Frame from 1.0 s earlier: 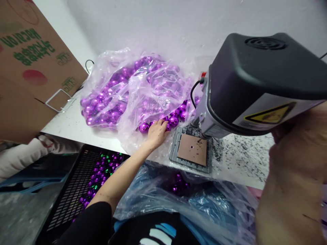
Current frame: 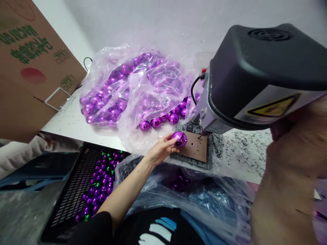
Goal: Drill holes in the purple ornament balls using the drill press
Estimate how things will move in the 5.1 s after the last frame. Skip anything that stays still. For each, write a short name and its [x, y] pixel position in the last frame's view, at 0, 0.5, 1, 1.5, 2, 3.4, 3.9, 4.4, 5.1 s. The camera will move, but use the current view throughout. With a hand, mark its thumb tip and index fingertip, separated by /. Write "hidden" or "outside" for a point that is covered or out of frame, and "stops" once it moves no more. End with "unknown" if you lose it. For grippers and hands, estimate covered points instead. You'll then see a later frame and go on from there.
purple ornament ball: [179, 140] [188, 144] [195, 142] [196, 142] [196, 142] [179, 179] hidden hidden hidden
purple ornament ball: [145, 125] [145, 125] [145, 125] [145, 125] [145, 125] [145, 125] [148, 125] [176, 140] [191, 138]
drill press lever with red grip: hidden [294, 115] [298, 113] [285, 137] [264, 150] hidden hidden hidden hidden
left hand: [178, 138]/[180, 135] [192, 151]/[187, 136] [198, 149]/[196, 134] [199, 150]/[197, 136] [199, 149]/[197, 136] [178, 167]/[179, 145] [153, 126]/[145, 119] [173, 132]/[180, 138] [193, 143]/[190, 131]

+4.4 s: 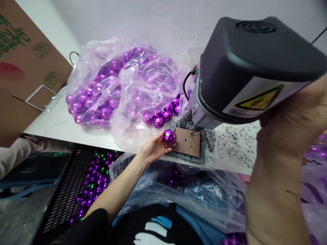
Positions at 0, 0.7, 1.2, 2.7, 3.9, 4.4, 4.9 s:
purple ornament ball: [169, 137] [184, 135] [189, 137] [189, 138] [175, 177] hidden hidden
purple ornament ball: [159, 122] [159, 122] [159, 122] [159, 122] [159, 122] [160, 122] [181, 139]
left hand: [166, 130]/[174, 135] [187, 140]/[183, 127] [190, 143]/[191, 131] [194, 142]/[190, 133] [181, 160]/[177, 140] [168, 127]/[164, 117] [185, 145]/[181, 131]
right hand: [320, 65]/[262, 94] [320, 69]/[258, 95] [320, 72]/[263, 97] [259, 145]/[239, 134] unknown

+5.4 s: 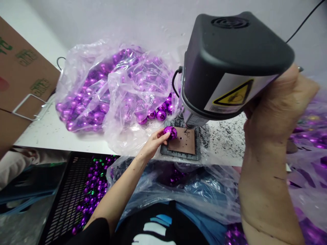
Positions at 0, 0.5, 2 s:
purple ornament ball: [170, 133] [181, 135] [183, 136]
left hand: [171, 132]/[173, 131] [185, 141]/[181, 128] [188, 143]/[184, 130]
right hand: [281, 56]/[246, 86] [294, 54]/[245, 87] [239, 139]/[232, 127]

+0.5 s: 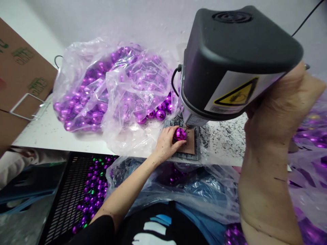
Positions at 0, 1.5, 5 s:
clear plastic bag of purple balls: [115, 92] [115, 92] [122, 90]
left hand: [185, 141]/[181, 127] [188, 143]/[184, 130] [131, 93]/[125, 85]
right hand: [301, 50]/[246, 86] [240, 139]/[233, 127] [265, 55]/[248, 83]

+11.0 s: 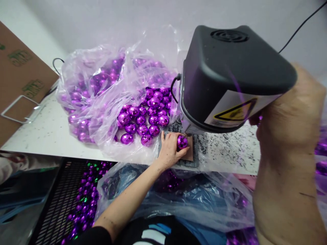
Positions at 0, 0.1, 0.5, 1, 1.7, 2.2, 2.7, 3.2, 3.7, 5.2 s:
purple ornament ball: [182, 142] [182, 142] [182, 142] [182, 142] [182, 142] [182, 142] [172, 166] hidden hidden hidden
purple ornament ball: [163, 120] [163, 120] [163, 120] [163, 120] [163, 120] [163, 120] [163, 120] [165, 119] [174, 139] [183, 142]
drill press lever with red grip: hidden hidden [250, 135] [236, 146] [224, 146] [250, 136] hidden hidden hidden [246, 138]
left hand: [188, 147]/[184, 138] [187, 147]/[184, 138] [187, 147]/[184, 136] [186, 146]/[182, 137] [187, 147]/[183, 138] [187, 148]/[182, 137] [181, 175]/[176, 155] [169, 124]/[166, 117] [176, 140]/[174, 132] [186, 146]/[183, 137]

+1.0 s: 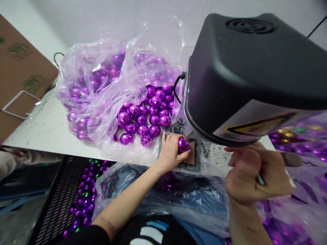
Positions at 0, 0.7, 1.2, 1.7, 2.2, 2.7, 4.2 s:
purple ornament ball: [183, 144] [184, 144] [184, 144] [172, 170] hidden hidden hidden
purple ornament ball: [165, 121] [165, 121] [165, 121] [165, 121] [166, 119] [175, 141] [184, 144]
drill press lever with red grip: [245, 157] [231, 156] [264, 148] hidden hidden hidden [260, 151]
left hand: [187, 149]/[184, 139] [188, 150]/[184, 140] [189, 150]/[184, 139] [181, 179]/[177, 158] [170, 125]/[168, 117] [178, 142]/[176, 134] [188, 149]/[184, 139]
right hand: [240, 151]/[233, 149] [239, 153]/[226, 148] [274, 133]/[247, 135] [290, 66]/[282, 105] [291, 67]/[266, 101] [287, 64]/[267, 101] [274, 143]/[246, 141]

